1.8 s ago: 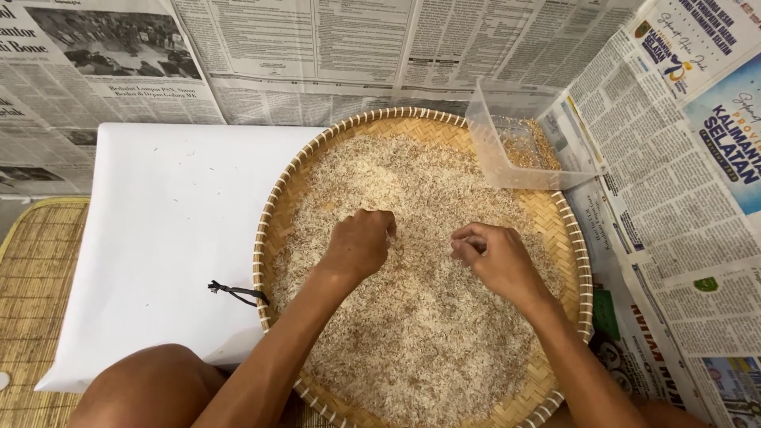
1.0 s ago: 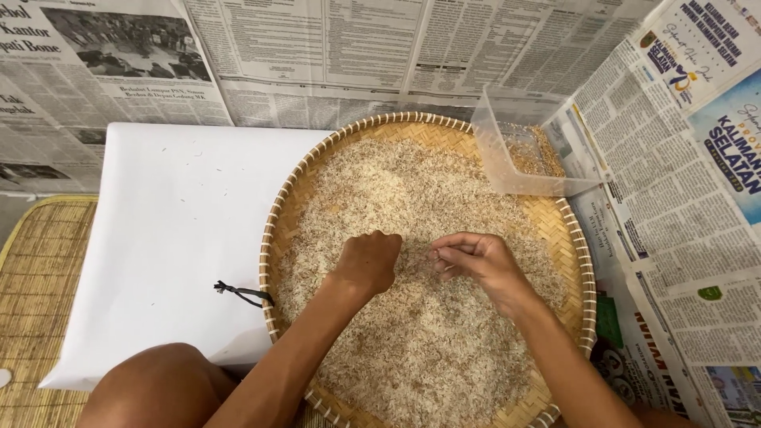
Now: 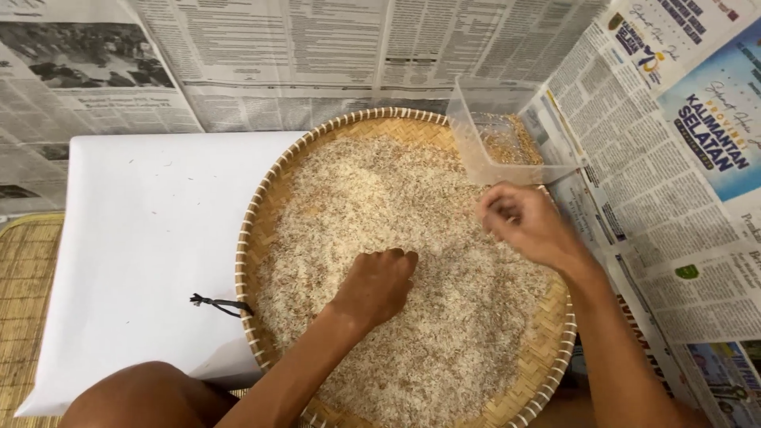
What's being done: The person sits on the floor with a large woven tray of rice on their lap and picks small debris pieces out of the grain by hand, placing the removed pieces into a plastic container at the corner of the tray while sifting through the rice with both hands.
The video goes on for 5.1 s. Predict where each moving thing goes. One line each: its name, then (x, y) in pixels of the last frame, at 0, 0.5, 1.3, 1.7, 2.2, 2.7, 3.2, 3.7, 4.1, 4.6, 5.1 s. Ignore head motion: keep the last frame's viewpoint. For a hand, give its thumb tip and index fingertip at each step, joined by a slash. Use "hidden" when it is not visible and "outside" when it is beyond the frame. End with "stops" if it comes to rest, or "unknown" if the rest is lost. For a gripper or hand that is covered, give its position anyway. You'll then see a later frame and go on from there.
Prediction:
left hand: (399, 284)/(400, 273) (377, 280)/(372, 260) (375, 268)/(376, 255) (375, 269)/(379, 259) (374, 268)/(378, 257) (374, 271)/(376, 257) (403, 297)/(389, 292) (407, 278)/(401, 258) (392, 274)/(385, 245) (372, 261)/(371, 256) (357, 252)/(353, 257)
right hand: (490, 216)/(483, 214) (457, 284)/(459, 274) (451, 266)/(446, 262) (430, 276)/(424, 277) (437, 259)/(430, 255) (452, 244)/(443, 238) (496, 162)/(492, 153) (443, 254)/(434, 236) (426, 257)/(419, 249) (430, 254)/(424, 248) (438, 257)/(429, 251)

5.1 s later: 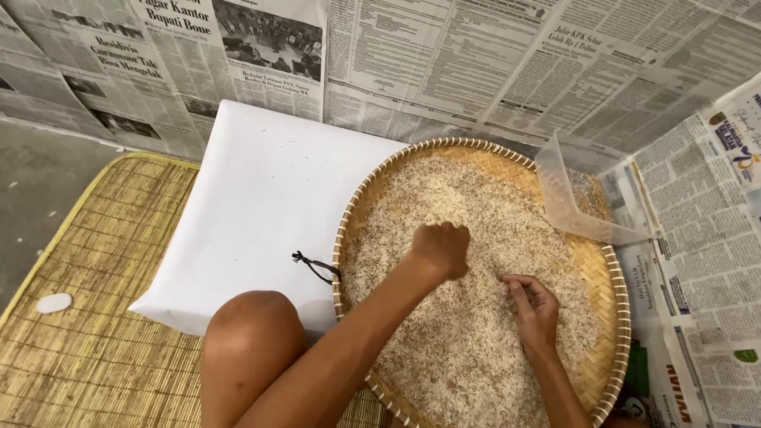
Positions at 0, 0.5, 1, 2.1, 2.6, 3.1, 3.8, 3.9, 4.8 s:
left hand: (445, 260)/(442, 263) (442, 250)/(436, 240) (450, 250)/(440, 227) (439, 228)/(441, 227) (407, 239)/(407, 240) (410, 244)/(413, 243) (427, 251)/(434, 251) (429, 251)/(435, 252) (463, 258)/(465, 246)
right hand: (511, 288)/(504, 280) (513, 290)/(508, 282) (521, 283)/(512, 277) (431, 271)/(427, 266) (455, 267)/(447, 258) (457, 276)/(454, 270) (482, 233)/(478, 225) (474, 227)/(471, 217) (556, 199)/(559, 192)

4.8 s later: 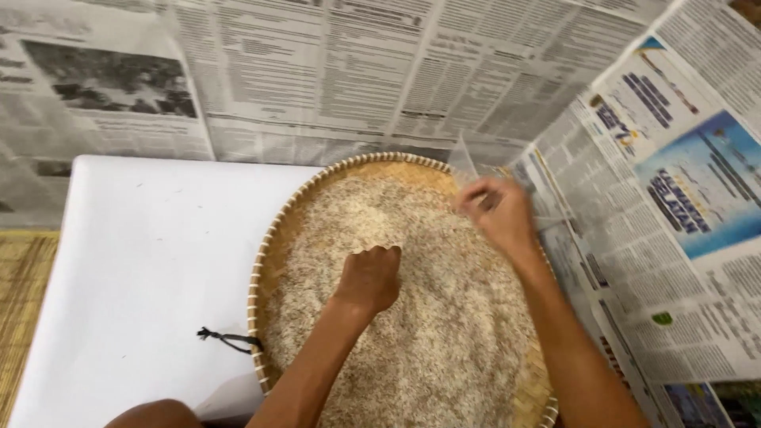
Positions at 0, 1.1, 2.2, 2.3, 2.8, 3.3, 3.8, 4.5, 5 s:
pile of rice grains: (398, 303) (406, 313) (408, 315) (407, 317) (412, 323) (414, 317) (410, 324) (411, 324) (427, 322)
left hand: (388, 280)/(388, 267) (435, 292)/(422, 288) (410, 283)/(399, 295) (410, 281)/(400, 294) (444, 254)/(433, 249) (400, 295)/(361, 257) (410, 297)/(355, 262) (411, 305)/(413, 301) (448, 315)/(416, 266)
right hand: (460, 205)/(462, 199) (431, 314)/(423, 299) (440, 294)/(441, 286) (440, 295)/(441, 286) (445, 301)/(441, 288) (444, 292)/(442, 280) (439, 294)/(438, 284) (466, 270)/(454, 268) (454, 283)/(446, 276)

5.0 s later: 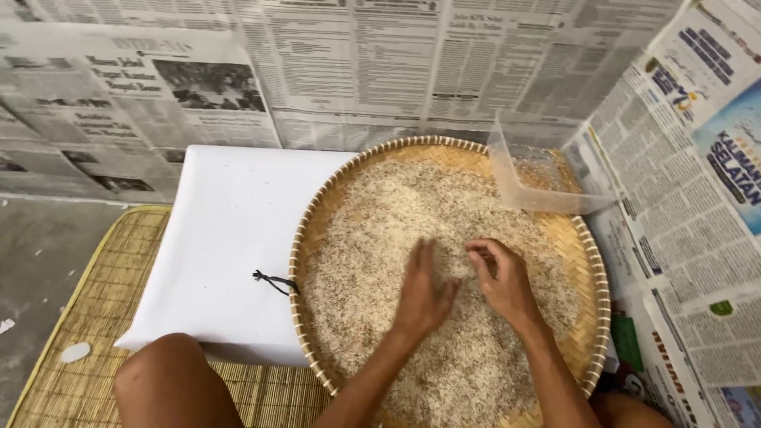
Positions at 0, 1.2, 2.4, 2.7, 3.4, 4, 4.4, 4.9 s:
pile of rice grains: (440, 288) (435, 285) (440, 266) (440, 266) (434, 261) (431, 264) (439, 264) (437, 269)
left hand: (460, 281)/(432, 235) (403, 260)/(402, 256) (535, 133)/(543, 130) (519, 156)/(523, 156) (460, 266)/(436, 210) (408, 246)/(444, 212) (443, 237)/(421, 201) (429, 241)/(431, 222)
right hand: (474, 254)/(467, 248) (472, 248)/(464, 241) (469, 247)/(464, 235) (474, 237)/(469, 228) (480, 247)/(466, 230) (468, 238)/(496, 217) (460, 230)/(457, 211) (429, 290)/(428, 282)

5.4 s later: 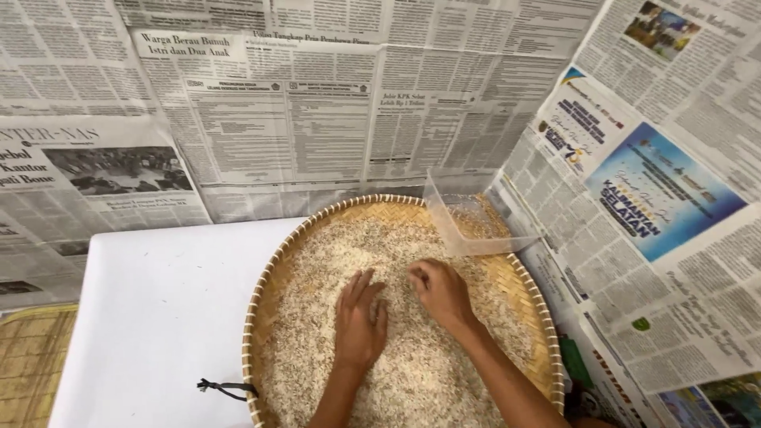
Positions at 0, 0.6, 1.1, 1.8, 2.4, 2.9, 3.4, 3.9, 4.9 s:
pile of rice grains: (398, 327) (398, 327) (398, 327) (398, 327) (404, 318) (406, 325) (396, 312) (397, 309) (398, 341)
left hand: (385, 303)/(384, 288) (379, 302)/(382, 290) (385, 296)/(388, 285) (381, 300)/(380, 288) (417, 265)/(400, 237) (390, 304)/(397, 294) (379, 304)/(372, 296) (345, 281)/(337, 242) (378, 295)/(373, 294)
right hand: (414, 279)/(409, 273) (402, 273)/(402, 268) (474, 241)/(469, 230) (491, 213)/(484, 207) (456, 299)/(445, 299) (454, 312)/(456, 313) (428, 255)/(420, 252) (364, 270)/(359, 259) (434, 305)/(430, 301)

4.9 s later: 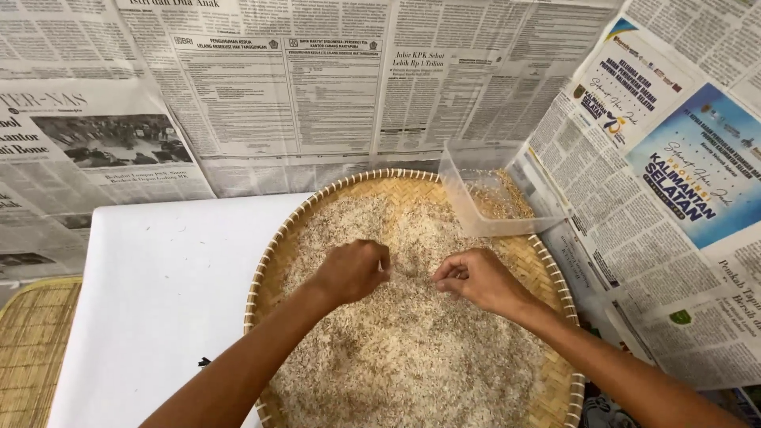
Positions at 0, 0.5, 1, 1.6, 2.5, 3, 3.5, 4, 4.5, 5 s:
left hand: (386, 275)/(380, 274) (403, 307)/(409, 299) (400, 302)/(405, 295) (402, 281)/(410, 281) (389, 296)/(392, 285) (360, 278)/(349, 275) (399, 307)/(396, 301) (381, 277)/(385, 274) (390, 280)/(387, 280) (420, 320)/(413, 306)
right hand: (445, 287)/(440, 282) (444, 296)/(437, 290) (450, 302)/(446, 304) (450, 291)/(451, 291) (496, 203)/(487, 187) (458, 289)/(457, 292) (439, 272)/(433, 273) (437, 262)/(435, 262) (464, 240)/(461, 237) (466, 262)/(454, 259)

